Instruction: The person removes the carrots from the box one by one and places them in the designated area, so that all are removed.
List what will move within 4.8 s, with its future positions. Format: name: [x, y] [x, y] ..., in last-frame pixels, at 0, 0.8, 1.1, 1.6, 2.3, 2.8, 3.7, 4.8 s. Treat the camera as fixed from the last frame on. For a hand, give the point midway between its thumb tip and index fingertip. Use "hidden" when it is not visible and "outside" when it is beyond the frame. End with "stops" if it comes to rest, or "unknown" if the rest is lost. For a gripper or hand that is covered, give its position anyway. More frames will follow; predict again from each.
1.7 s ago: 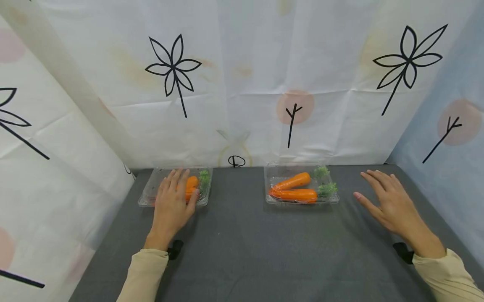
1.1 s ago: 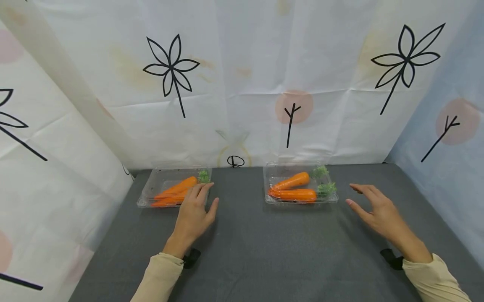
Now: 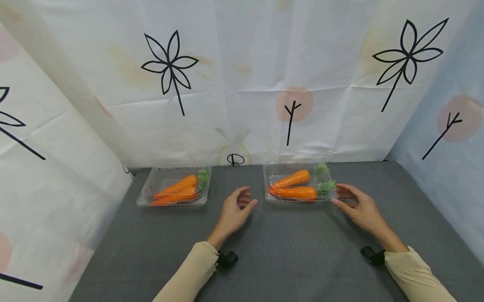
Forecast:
left hand: [252, 195] [266, 196] stops
right hand: [335, 193] [335, 201] [334, 202] [335, 200] [339, 185] [337, 151] [330, 127] [326, 136]

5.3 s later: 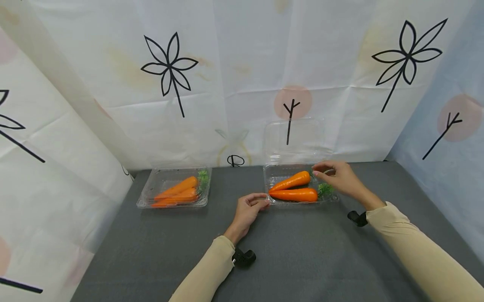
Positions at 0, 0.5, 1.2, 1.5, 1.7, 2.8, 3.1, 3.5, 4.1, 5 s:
dark orange toy carrot: [298, 195] [298, 195] [298, 196] [297, 196] [298, 196] [297, 186] [301, 176] [310, 168] [346, 173] [389, 184]
right hand: [313, 172] [309, 187] [305, 195] [304, 196] [302, 197] [303, 189] [307, 180] [318, 174] [353, 178] [392, 190]

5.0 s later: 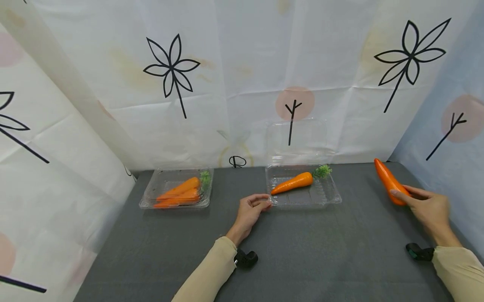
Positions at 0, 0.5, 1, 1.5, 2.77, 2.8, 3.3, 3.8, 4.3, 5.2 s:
dark orange toy carrot: [392, 185] [403, 188] [407, 190] stops
right hand: [395, 191] [411, 194] [417, 196] [417, 194] [405, 185] [404, 185] [372, 179] [341, 181] [319, 186] [306, 187]

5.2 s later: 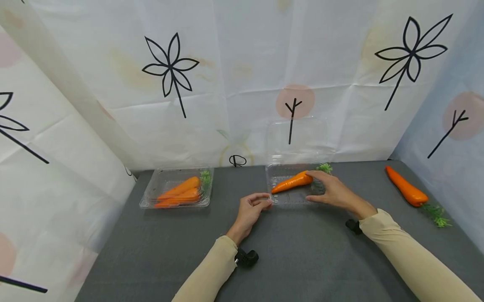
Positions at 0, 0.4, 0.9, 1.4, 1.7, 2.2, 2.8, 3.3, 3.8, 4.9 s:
light orange toy carrot: [297, 180] [296, 181] [297, 186] [299, 188] [299, 190] [300, 190] [302, 178] [311, 164] [332, 165] [382, 184]
right hand: [306, 186] [304, 186] [304, 187] [304, 188] [303, 190] [303, 189] [307, 179] [318, 168] [338, 169] [391, 189]

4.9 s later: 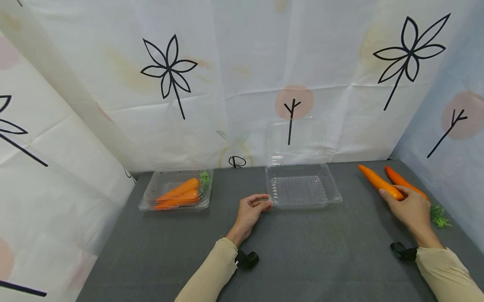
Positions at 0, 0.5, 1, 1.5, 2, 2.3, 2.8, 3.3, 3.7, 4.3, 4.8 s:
left hand: [270, 200] [270, 200] [270, 200] [270, 199] [270, 199] [270, 199] [270, 200] [270, 199] [270, 199] [269, 199] [256, 199]
right hand: [391, 188] [395, 193] [392, 193] [389, 191] [387, 193] [386, 194] [389, 193] [389, 191] [394, 189] [373, 187] [341, 192]

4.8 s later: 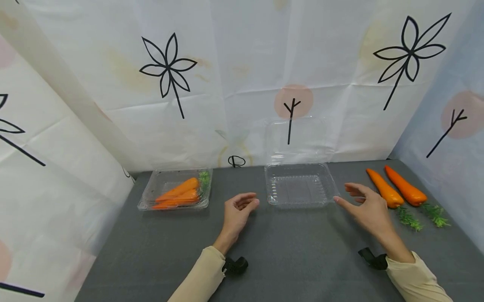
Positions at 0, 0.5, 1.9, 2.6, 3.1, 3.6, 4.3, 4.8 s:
clear plastic box of carrots: [176, 190] [176, 190] [176, 190] [177, 189] [190, 190] [210, 190] [222, 188] [222, 188]
left hand: [255, 199] [224, 189] [133, 192] [140, 194] [154, 194] [174, 196] [185, 195] [184, 196]
right hand: [341, 192] [307, 196] [217, 205] [204, 201] [218, 200] [239, 201] [252, 201] [249, 207]

